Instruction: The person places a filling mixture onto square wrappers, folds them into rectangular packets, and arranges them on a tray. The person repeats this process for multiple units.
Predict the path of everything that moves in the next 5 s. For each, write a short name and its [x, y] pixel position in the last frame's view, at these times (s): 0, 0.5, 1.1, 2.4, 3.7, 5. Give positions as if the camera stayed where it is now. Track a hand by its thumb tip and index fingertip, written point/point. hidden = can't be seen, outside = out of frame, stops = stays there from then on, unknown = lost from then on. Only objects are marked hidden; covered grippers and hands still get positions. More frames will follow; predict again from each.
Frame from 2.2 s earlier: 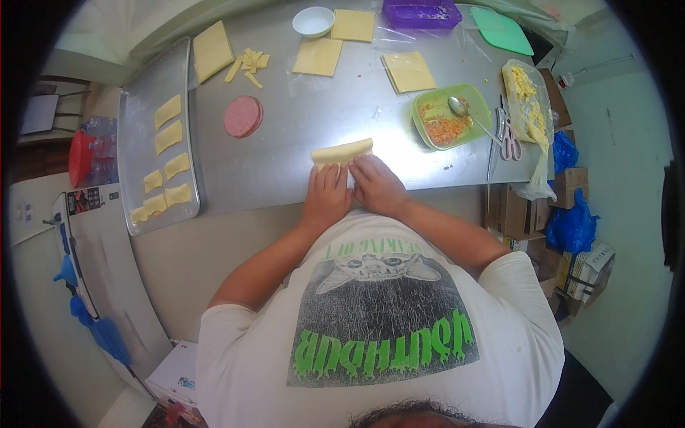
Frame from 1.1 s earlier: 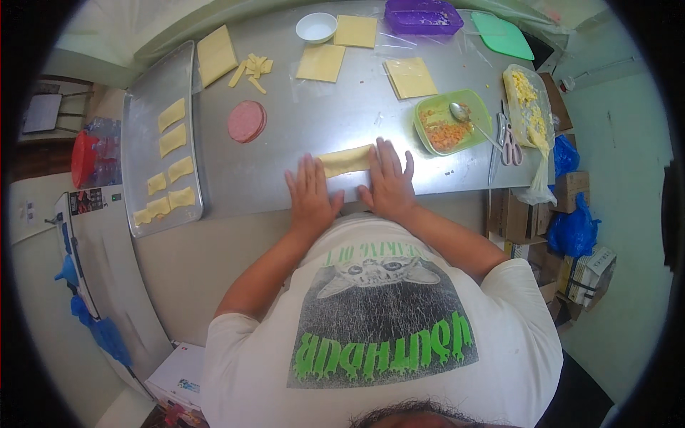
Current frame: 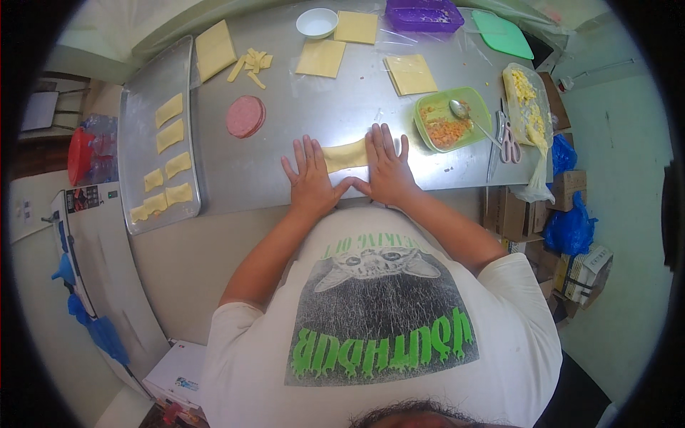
left hand: [352, 180]/[310, 143] [349, 180]/[308, 144] [337, 184]/[318, 158] [348, 175]/[311, 142] [338, 192]/[345, 177] [351, 179]/[315, 143]
right hand: [353, 179]/[374, 134] [353, 178]/[375, 131] [366, 180]/[378, 140] [352, 175]/[371, 131] [357, 190]/[351, 165] [353, 179]/[371, 136]

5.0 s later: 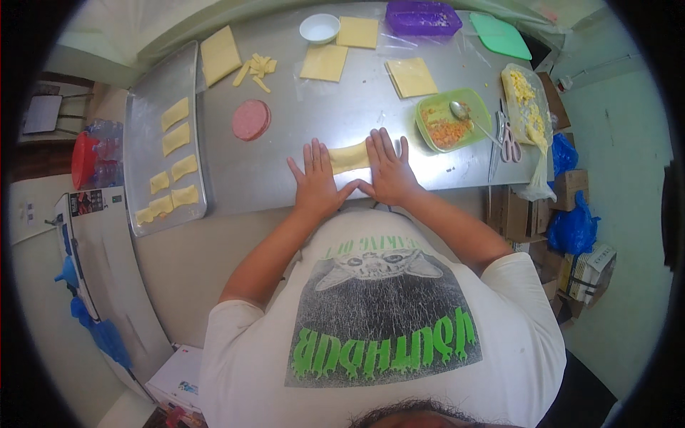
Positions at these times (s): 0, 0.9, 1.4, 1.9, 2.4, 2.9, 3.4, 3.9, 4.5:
folded yellow dough packet: [349, 158] [349, 155] [349, 167] [225, 138] [184, 87] [185, 90] [176, 89] stops
left hand: [355, 181]/[319, 146] [343, 169]/[345, 138] [340, 178]/[339, 165] [216, 145]/[217, 135] [176, 97]/[175, 88] [175, 103]/[176, 94] [200, 81]/[204, 76] [380, 68]/[367, 60] [400, 78]/[393, 56]
right hand: [357, 180]/[374, 138] [361, 166]/[351, 144] [365, 178]/[353, 163] [240, 135]/[239, 115] [195, 84]/[194, 72] [201, 92]/[201, 89] [290, 110]/[281, 102] [414, 167]/[409, 160] [438, 171]/[435, 164]

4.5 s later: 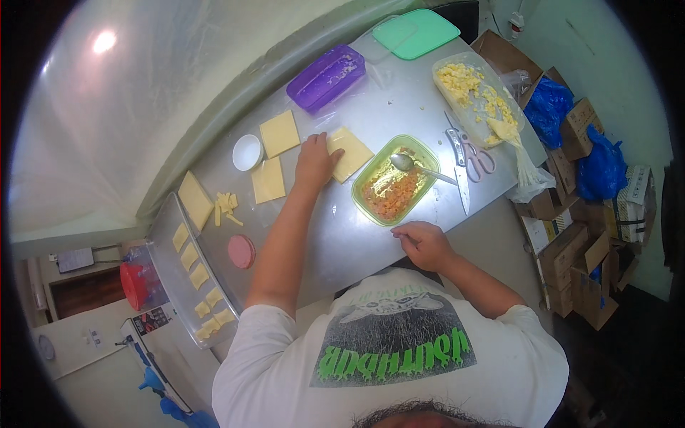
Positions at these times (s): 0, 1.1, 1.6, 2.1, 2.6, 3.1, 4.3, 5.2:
square yellow dough wrapper: [349, 153] [333, 143] [340, 142] [316, 146] [302, 167] [293, 180] [294, 240] [298, 264]
stack of yellow dough wrappers: [349, 155] hidden [339, 165] [345, 160] stops
left hand: [339, 153]/[323, 135] [322, 140]/[313, 133] [324, 153]/[303, 147] [283, 144]/[316, 131] [270, 168]/[303, 146] [262, 181]/[296, 159] [267, 243]/[290, 229] [258, 271]/[286, 263]
right hand: [403, 237]/[396, 232] [335, 156]/[338, 133] [343, 136]/[340, 131] [312, 156]/[316, 147] [305, 186]/[307, 177] [290, 189]/[294, 184] [265, 248]/[277, 238] [288, 251]/[298, 250]

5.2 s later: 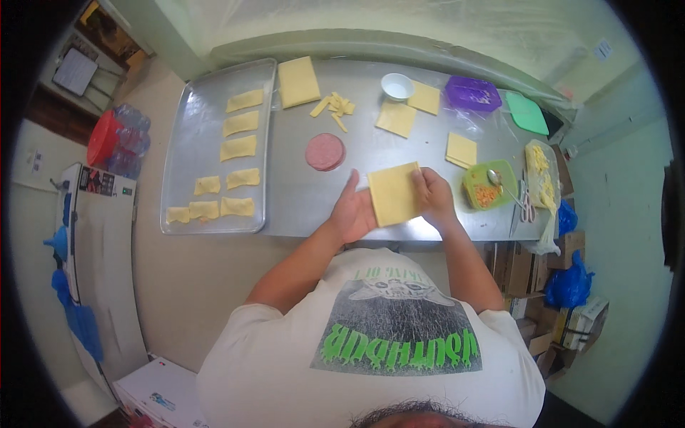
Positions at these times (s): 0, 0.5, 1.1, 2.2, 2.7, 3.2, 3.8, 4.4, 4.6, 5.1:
square yellow dough wrapper: [396, 194] [399, 191] [403, 188] [418, 180] [399, 180] [403, 177] [401, 186] [396, 181] [399, 181] [402, 199]
left hand: [365, 172]/[396, 183] [385, 174]/[384, 184] [385, 170]/[384, 179] [418, 182]/[406, 174] [375, 139]/[391, 146] [386, 159]/[382, 160] [381, 163]/[396, 170] [377, 171]/[374, 171] [373, 170]/[374, 171] [386, 174]/[380, 182]
right hand: [410, 174]/[407, 181] [418, 173]/[413, 174] [427, 169]/[420, 171] [428, 179]/[426, 159] [413, 172]/[405, 157] [424, 156]/[419, 155] [423, 167]/[402, 175] [421, 169]/[416, 175] [426, 170]/[418, 173] [418, 175]/[412, 180]

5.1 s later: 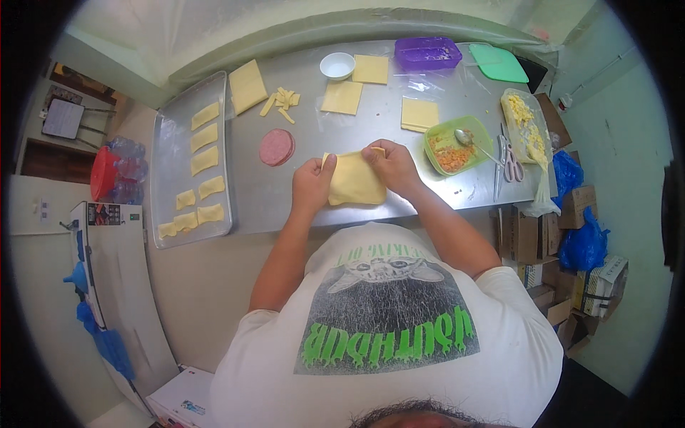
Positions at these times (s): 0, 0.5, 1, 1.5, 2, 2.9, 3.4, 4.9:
square yellow dough wrapper: [354, 179] [351, 130] [357, 164] stops
metal spoon: [474, 146] [474, 146] [474, 146] [474, 146] [474, 146] [480, 138] [470, 167] [373, 162]
left hand: [332, 157]/[331, 165] [329, 153]/[327, 143] [350, 198]/[350, 181] [347, 204]/[351, 192] [365, 211]/[361, 181] [429, 171]/[422, 175] [423, 171]/[416, 174] [302, 178]/[308, 181]
right hand: [364, 151]/[363, 157] [376, 146]/[372, 141] [381, 183]/[374, 176] [385, 190]/[377, 183] [370, 161]/[364, 141] [488, 142]/[490, 139] [483, 162]/[484, 161] [393, 156]/[399, 155]

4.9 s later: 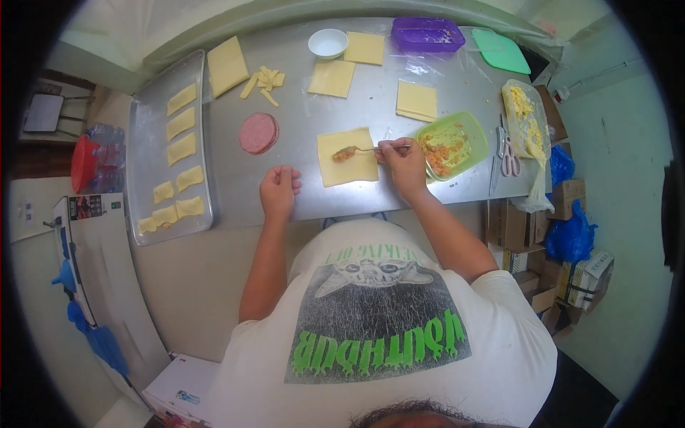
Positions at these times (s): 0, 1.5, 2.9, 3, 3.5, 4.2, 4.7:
metal spoon: [363, 150] [454, 149] [417, 160] [444, 156] [463, 135] [463, 157] [469, 159]
left hand: [286, 167]/[292, 170] [319, 152]/[322, 156] [404, 157]/[398, 139] [404, 158]/[397, 139] [406, 158]/[396, 139] [405, 157]/[398, 139] [412, 151]/[410, 138]
right hand: [386, 145]/[391, 143] [463, 145]/[469, 142] [438, 168]/[434, 161] [454, 159]/[452, 152] [468, 152]/[468, 147] [464, 154]/[469, 144] [490, 158]/[494, 153]

